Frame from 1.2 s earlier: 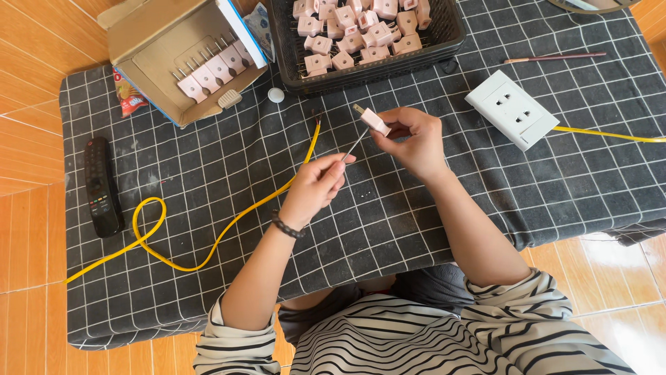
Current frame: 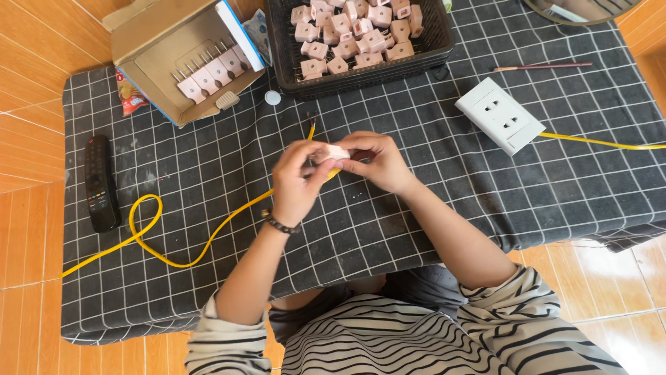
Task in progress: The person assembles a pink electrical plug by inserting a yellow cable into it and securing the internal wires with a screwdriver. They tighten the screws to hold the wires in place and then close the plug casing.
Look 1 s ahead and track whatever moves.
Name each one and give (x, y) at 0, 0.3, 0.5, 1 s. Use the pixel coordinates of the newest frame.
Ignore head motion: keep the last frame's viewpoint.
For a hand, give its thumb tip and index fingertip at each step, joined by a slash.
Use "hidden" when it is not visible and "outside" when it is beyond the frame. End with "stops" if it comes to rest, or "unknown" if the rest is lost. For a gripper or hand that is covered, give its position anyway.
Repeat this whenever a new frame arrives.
pink electrical plug: (333, 153) (204, 81) hidden hidden
left hand: (329, 157)/(321, 142) (211, 88)/(205, 69) (176, 84)/(175, 78) (178, 85)/(177, 80)
right hand: (330, 166)/(328, 145) (330, 167)/(326, 156) stops

